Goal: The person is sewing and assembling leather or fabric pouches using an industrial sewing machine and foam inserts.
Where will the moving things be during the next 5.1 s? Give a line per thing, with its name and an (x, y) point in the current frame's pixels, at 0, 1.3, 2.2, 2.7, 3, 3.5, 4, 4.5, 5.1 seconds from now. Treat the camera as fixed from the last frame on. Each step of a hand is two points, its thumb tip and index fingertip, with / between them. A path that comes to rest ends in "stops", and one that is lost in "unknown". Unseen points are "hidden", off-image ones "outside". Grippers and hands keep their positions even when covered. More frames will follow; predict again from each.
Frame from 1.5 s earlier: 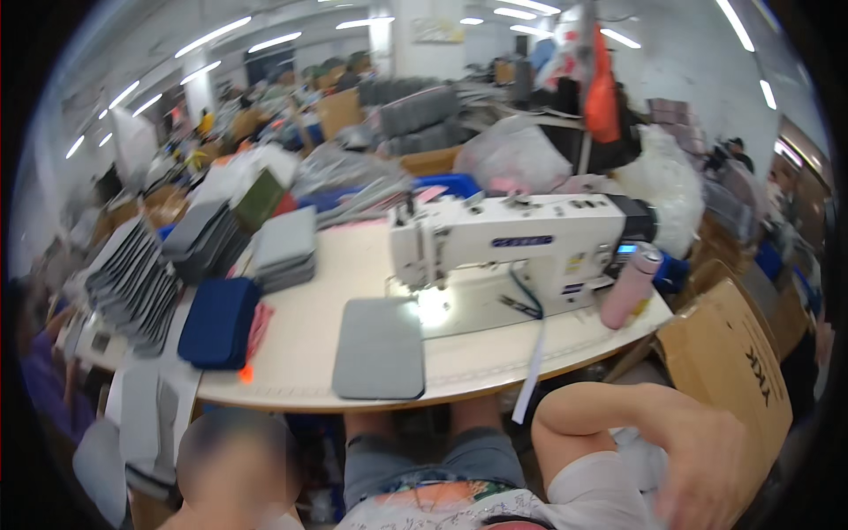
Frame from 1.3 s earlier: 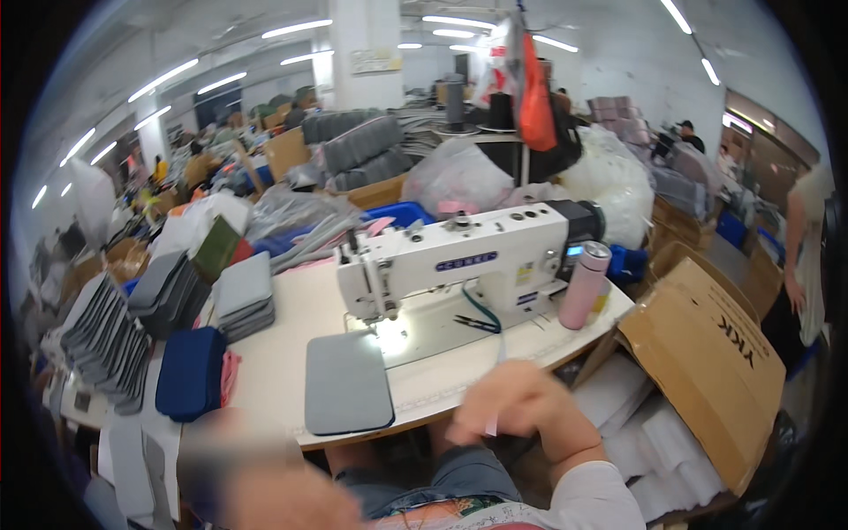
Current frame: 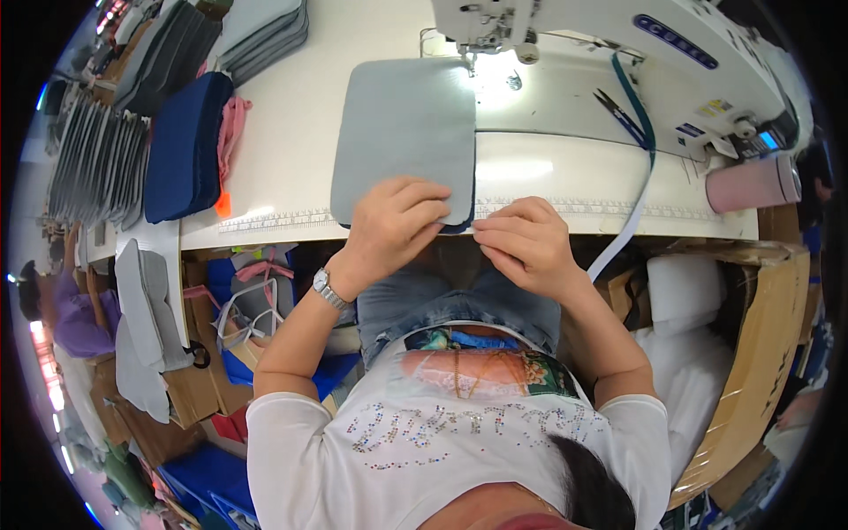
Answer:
grey and navy fabric pouch: (405, 143) (397, 149) (403, 134) (409, 123) (409, 119) (411, 90) (412, 97) (412, 58) (400, 37)
left hand: (432, 221)/(441, 209) (435, 243)/(443, 230) (446, 172)/(456, 151) (452, 167)/(462, 144) (454, 171)/(467, 144) (447, 195)/(461, 168) (436, 211)/(460, 203) (441, 154)/(458, 147) (432, 110)/(454, 101)
right hand: (485, 246)/(483, 236) (478, 244)/(479, 233) (481, 238)/(486, 232) (495, 253)/(492, 243) (494, 248)/(497, 240) (489, 195)/(490, 186) (506, 226)/(490, 200) (502, 168)/(487, 147) (496, 135)/(492, 111)

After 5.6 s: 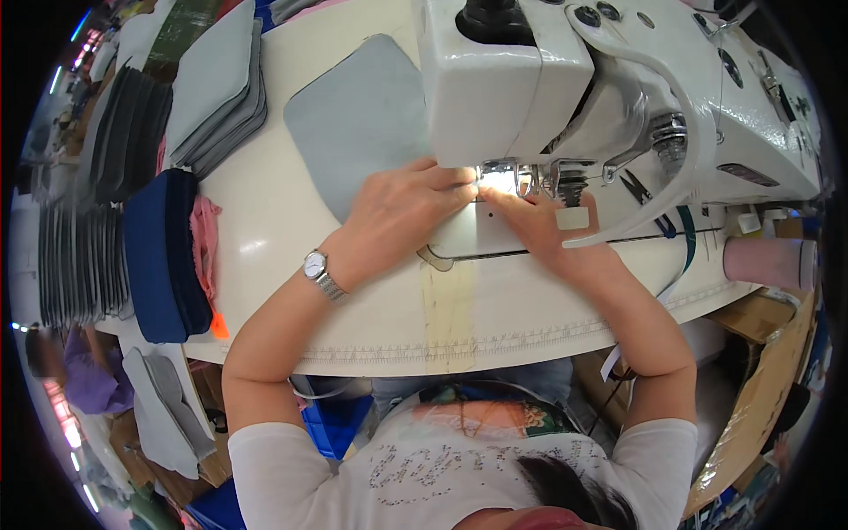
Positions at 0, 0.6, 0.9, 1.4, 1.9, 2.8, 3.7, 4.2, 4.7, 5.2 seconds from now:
grey and navy fabric pouch: (375, 136) (367, 200) (383, 238) (380, 227) (378, 230) (378, 234) (382, 238) (386, 209) (382, 192) (369, 153)
left hand: (442, 207)/(465, 195) (446, 210)/(455, 186) (406, 217)/(415, 181) (419, 309)/(445, 290) (429, 295)/(445, 287) (435, 310)/(447, 300) (460, 269)/(461, 250) (463, 235)/(473, 206) (428, 261)/(463, 252) (429, 202)/(459, 192)
right hand: (525, 216)/(500, 199) (521, 210)/(537, 209) (516, 208)/(541, 215) (523, 206)/(515, 198) (501, 309)/(483, 301) (495, 312)/(479, 292) (505, 321)/(488, 305) (519, 276)/(499, 258) (522, 271)/(494, 241) (514, 220)/(497, 192)

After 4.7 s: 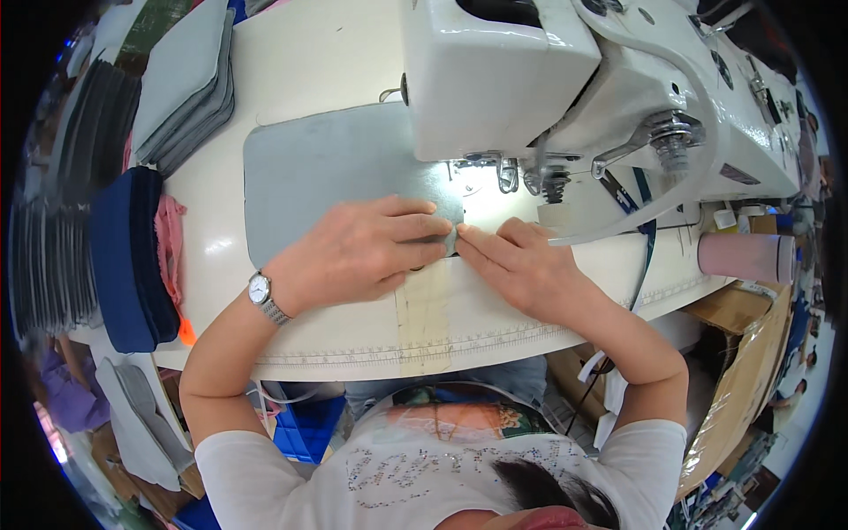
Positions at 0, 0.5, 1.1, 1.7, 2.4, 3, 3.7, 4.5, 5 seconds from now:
grey and navy fabric pouch: (352, 188) (339, 148) (336, 198) (369, 258) (370, 260) (368, 251) (383, 265) (375, 189) (376, 193)
left hand: (400, 260)/(437, 250) (401, 199)/(432, 189) (407, 217)/(443, 184) (451, 238)/(453, 213) (394, 351)/(412, 343) (396, 351)/(413, 343) (445, 291)/(456, 258) (435, 270)/(443, 255) (414, 257)/(431, 215)
right hand: (497, 270)/(468, 239) (488, 218)/(471, 189) (493, 210)/(466, 192) (497, 211)/(480, 197) (456, 348)/(439, 337) (451, 351)/(448, 346) (482, 373)/(477, 364) (485, 284)/(476, 278) (445, 312)/(451, 302)

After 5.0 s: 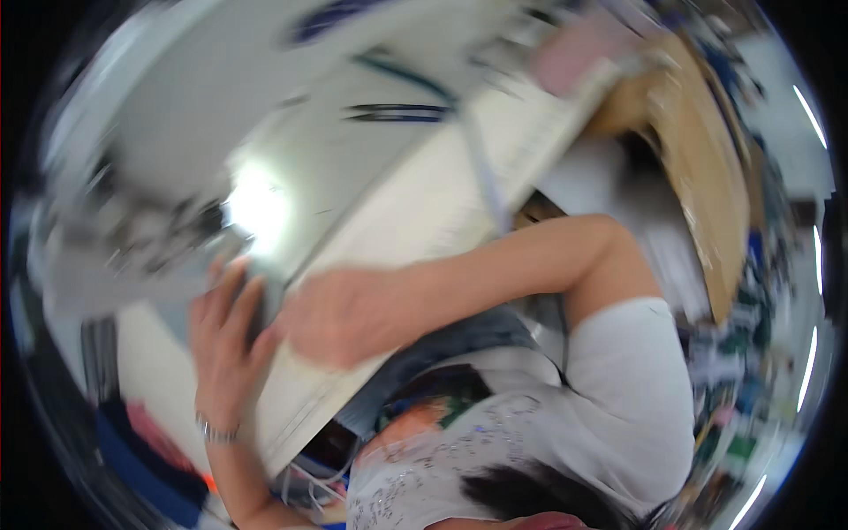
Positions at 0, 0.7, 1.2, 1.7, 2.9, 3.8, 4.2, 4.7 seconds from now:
grey and navy fabric pouch: (205, 305) (195, 290) (193, 285) (202, 274) (191, 281) (189, 292) stops
white foam insert: hidden (568, 161) (585, 157) (493, 317) (263, 354) hidden hidden hidden
left hand: (272, 322)/(254, 282) (229, 336)/(228, 315) (223, 331)/(223, 312) (213, 311)/(206, 298) (205, 354)/(197, 339) (245, 335)/(229, 312) (266, 304)/(240, 276) (276, 320)/(274, 302)
right hand: (322, 346)/(317, 335) (579, 172)/(595, 172) (622, 166)/(617, 164) (526, 267)/(498, 231) (316, 347)/(280, 343) (305, 269)/(295, 267) (328, 283)/(303, 288) (338, 298)/(308, 298)

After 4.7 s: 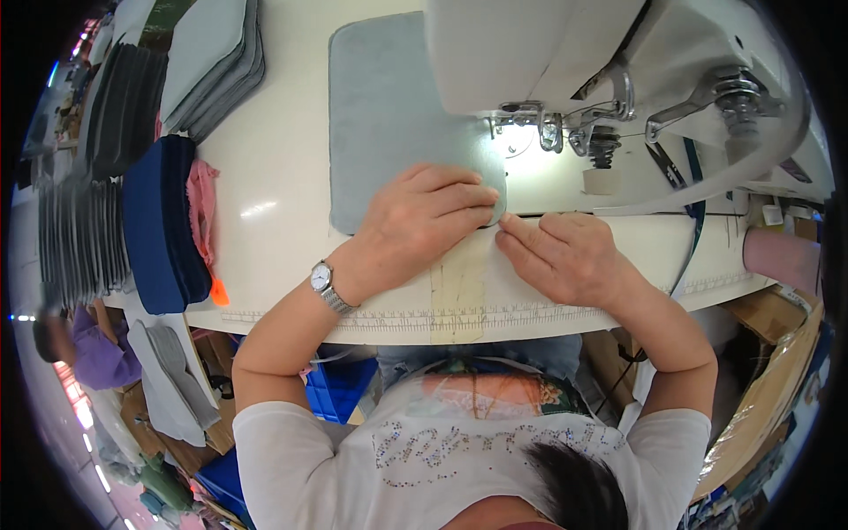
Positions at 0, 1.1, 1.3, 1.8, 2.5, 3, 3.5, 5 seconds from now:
grey and navy fabric pouch: (411, 126) (412, 120) (411, 113) (412, 92) (408, 97) (407, 84) (397, 77) (399, 76)
left hand: (466, 225)/(482, 211) (475, 221)/(492, 212) (477, 215)/(495, 205) (469, 183)/(491, 174) (466, 182)/(486, 171) (462, 171)/(481, 158) (451, 147)/(448, 140) (461, 155)/(478, 146)
right hand: (528, 256)/(512, 236) (538, 228)/(518, 205) (539, 216)/(520, 197) (536, 182)/(521, 171) (537, 188)/(513, 178) (521, 181)/(508, 167) (507, 162)/(487, 134) (524, 162)/(509, 149)

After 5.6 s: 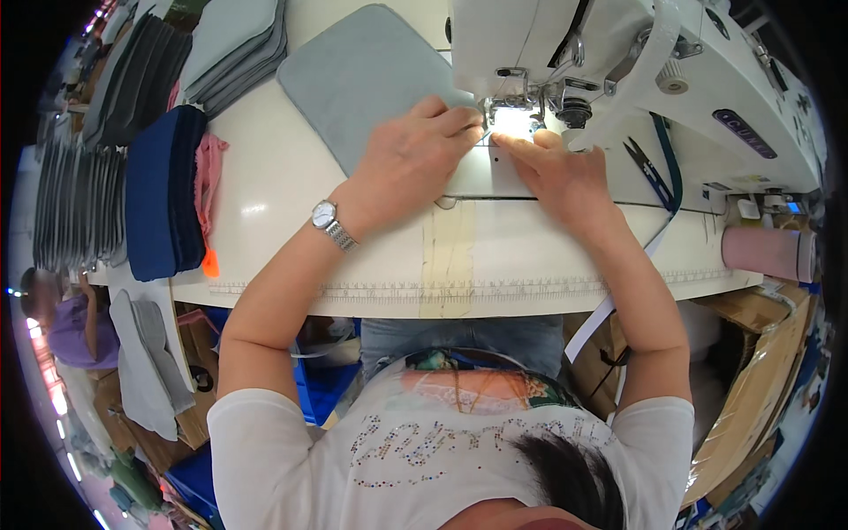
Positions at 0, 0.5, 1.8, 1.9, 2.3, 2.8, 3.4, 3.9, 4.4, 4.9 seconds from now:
grey and navy fabric pouch: (382, 101) (371, 137) (371, 150) (370, 149) (373, 158) (374, 160) (388, 152) (400, 155) (371, 151) (369, 150)
left hand: (451, 151)/(478, 133) (465, 170)/(486, 145) (301, 128)/(300, 73) (301, 131)/(299, 78) (306, 135)/(310, 86) (307, 134)/(311, 85) (321, 135)/(327, 91) (335, 136)/(339, 87) (400, 216)/(451, 191) (433, 236)/(464, 212)
right hand: (517, 159)/(498, 140) (515, 160)/(505, 146) (473, 225)/(483, 159) (476, 223)/(487, 157) (474, 222)/(493, 158) (474, 221)/(494, 159) (502, 202)/(514, 142) (514, 214)/(499, 156) (501, 194)/(486, 141) (510, 190)/(488, 158)

